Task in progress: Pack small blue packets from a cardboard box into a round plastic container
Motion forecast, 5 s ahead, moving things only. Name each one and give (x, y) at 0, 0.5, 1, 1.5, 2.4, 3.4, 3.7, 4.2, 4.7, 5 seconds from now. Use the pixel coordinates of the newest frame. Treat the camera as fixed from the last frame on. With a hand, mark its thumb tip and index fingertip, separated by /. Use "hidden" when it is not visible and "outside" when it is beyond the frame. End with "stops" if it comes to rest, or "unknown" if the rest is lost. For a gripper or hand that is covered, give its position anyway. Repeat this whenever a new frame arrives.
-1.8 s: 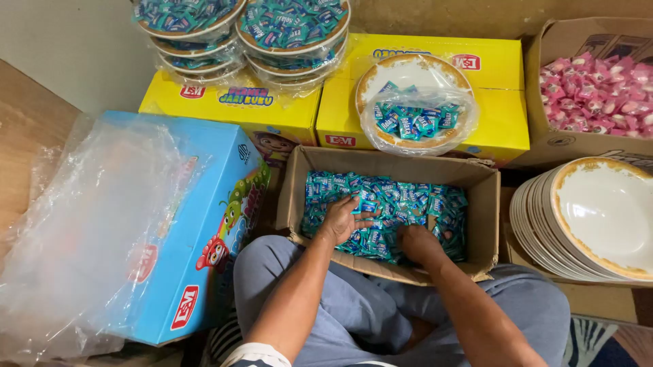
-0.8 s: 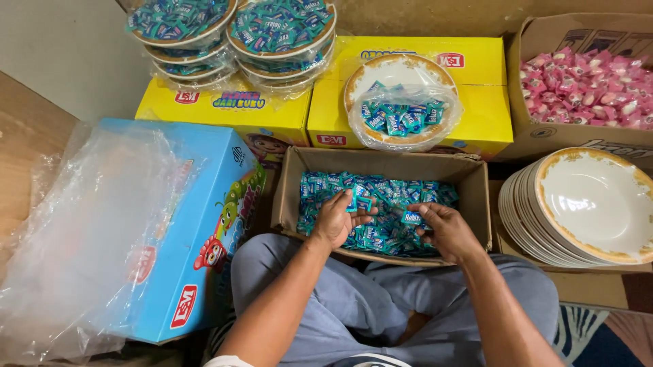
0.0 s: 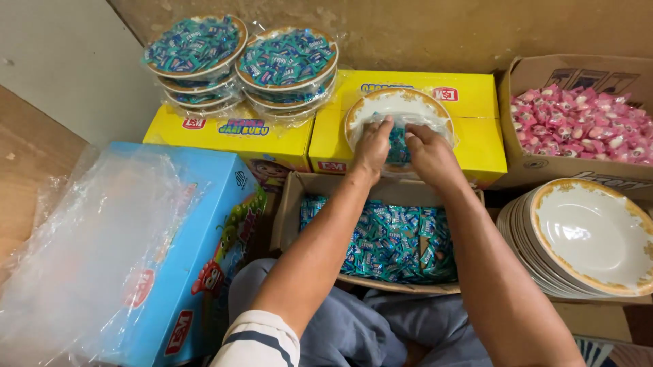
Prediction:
handful of blue candy packets: hidden hidden hidden hidden (353, 232) (358, 242) (359, 246) (361, 235) (399, 150) hidden
handful of blue candy packets: hidden hidden hidden hidden (396, 232) (399, 232) (401, 233) (402, 240) (418, 155) (413, 148)
left hand: (393, 112)/(390, 122) (371, 119)/(379, 130) (342, 223)/(337, 215) (353, 262)/(361, 263) (346, 215)/(356, 217) (341, 256)/(341, 261) (360, 247)/(358, 252) (362, 231)/(365, 232) (392, 138)/(391, 145) (408, 120)/(390, 139)
right hand: (404, 133)/(401, 128) (383, 152)/(390, 152) (406, 228)/(404, 220) (388, 263)/(384, 266) (426, 217)/(398, 216) (437, 213)/(401, 216) (439, 214)/(402, 216) (414, 233)/(405, 227) (422, 147)/(418, 140) (422, 129)/(424, 123)

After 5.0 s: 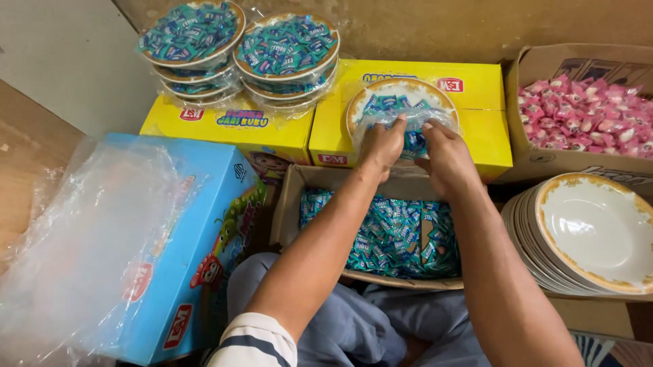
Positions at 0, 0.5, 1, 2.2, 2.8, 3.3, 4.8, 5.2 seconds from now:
left hand: (411, 113)/(393, 132) (354, 198)/(355, 202) (359, 254)/(365, 256) (357, 215)/(364, 213) (354, 212)/(365, 213) (353, 216)/(353, 210) (352, 249)/(354, 236) (351, 252)/(352, 252)
right hand: (426, 122)/(429, 116) (404, 218)/(401, 217) (382, 260)/(376, 252) (398, 226)/(397, 218) (400, 220)/(399, 221) (399, 229)/(396, 225) (384, 260)/(382, 254) (383, 256)/(379, 247)

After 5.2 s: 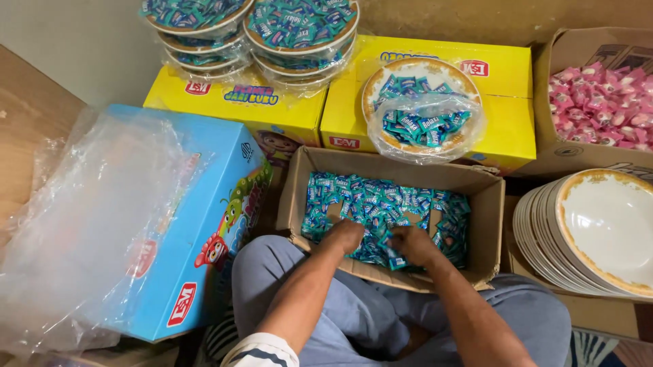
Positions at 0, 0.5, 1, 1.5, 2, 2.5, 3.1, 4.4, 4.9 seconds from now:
handful of blue candy packets: hidden (367, 223) (381, 226) (356, 216) hidden hidden (366, 214) (420, 116) hidden
handful of blue candy packets: hidden (396, 219) (400, 223) hidden hidden hidden (413, 219) (439, 116) hidden
left hand: (356, 236)/(357, 236) (369, 214)/(377, 213) (379, 227)/(381, 214) (357, 202)/(361, 207) (351, 236)/(349, 240) (357, 249)/(352, 244) (369, 205)/(355, 219) (412, 65)/(410, 68) (328, 136)/(348, 158)
right hand: (389, 241)/(385, 232) (406, 220)/(399, 206) (416, 207)/(399, 207) (393, 251)/(393, 249) (396, 255)/(397, 253) (392, 227)/(393, 227) (423, 205)/(415, 200) (490, 54)/(456, 74) (459, 168)/(443, 185)

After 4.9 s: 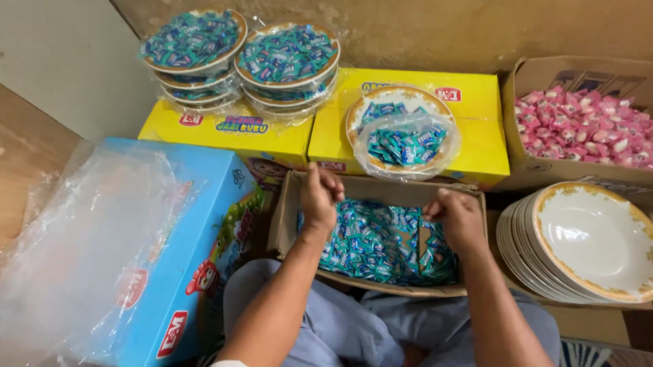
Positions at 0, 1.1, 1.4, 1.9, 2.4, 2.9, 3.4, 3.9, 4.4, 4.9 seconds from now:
handful of blue candy packets: hidden (354, 233) (357, 232) hidden hidden hidden hidden hidden (368, 245) (407, 147)
handful of blue candy packets: hidden (390, 240) (390, 239) (389, 239) (391, 236) (396, 235) (406, 258) (409, 261) (408, 245) (422, 144)
left hand: (316, 165)/(336, 185) (352, 225)/(359, 221) (351, 221)/(363, 218) (352, 264)/(350, 259) (345, 263)/(343, 264) (354, 250)/(355, 249) (347, 262)/(356, 258) (354, 266)/(352, 267) (368, 244)/(368, 232) (410, 109)/(390, 121)
right hand: (440, 191)/(428, 208) (395, 237)/(401, 236) (396, 238)/(400, 233) (400, 237)/(403, 230) (422, 223)/(409, 230) (424, 221)/(407, 229) (402, 248)/(402, 236) (405, 249)/(403, 243) (408, 245)/(406, 238) (433, 131)/(433, 128)

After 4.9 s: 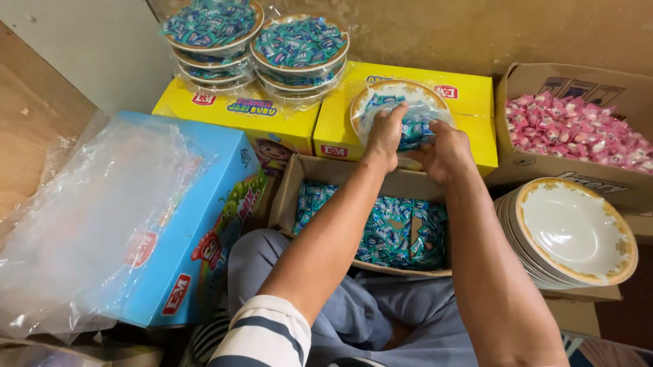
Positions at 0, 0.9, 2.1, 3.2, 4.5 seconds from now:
left hand: (412, 96)/(393, 110) (341, 256)/(345, 248) (343, 206)/(348, 198) (355, 213)/(353, 202) (345, 189)/(340, 190)
right hand: (431, 120)/(431, 119) (379, 255)/(370, 243) (398, 221)/(401, 211) (392, 223)/(396, 213) (388, 217)/(389, 213)

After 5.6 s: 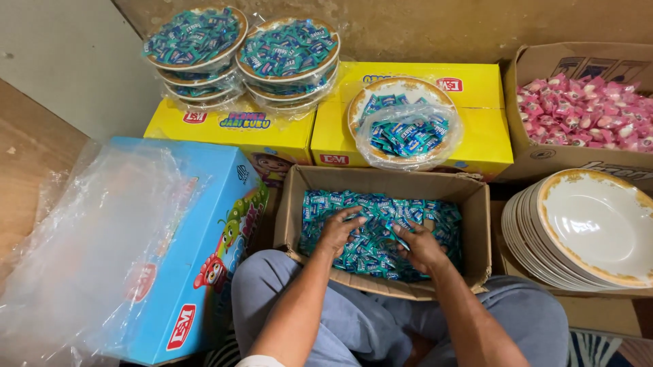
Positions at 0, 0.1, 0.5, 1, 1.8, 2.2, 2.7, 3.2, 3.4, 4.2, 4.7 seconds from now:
handful of blue candy packets: (354, 224) (354, 224) (355, 216) (358, 217) (404, 137) hidden hidden hidden hidden hidden hidden
handful of blue candy packets: (402, 236) (400, 235) (401, 222) (400, 225) (425, 141) hidden hidden hidden hidden hidden hidden
left hand: (363, 218)/(359, 206) (360, 214)/(358, 206) (339, 198)/(356, 198) (354, 216)/(356, 199) (396, 114)/(395, 116) (357, 158)/(374, 180) (364, 247)/(372, 242) (367, 228)/(368, 221) (360, 212)/(358, 207) (380, 231)/(375, 224) (375, 224)/(374, 210)
right hand: (394, 225)/(395, 223) (400, 222)/(396, 220) (441, 204)/(397, 203) (415, 213)/(396, 206) (429, 141)/(432, 126) (437, 173)/(423, 171) (390, 256)/(378, 239) (393, 228)/(395, 227) (399, 218)/(401, 218) (398, 223)/(398, 228) (411, 218)/(397, 217)

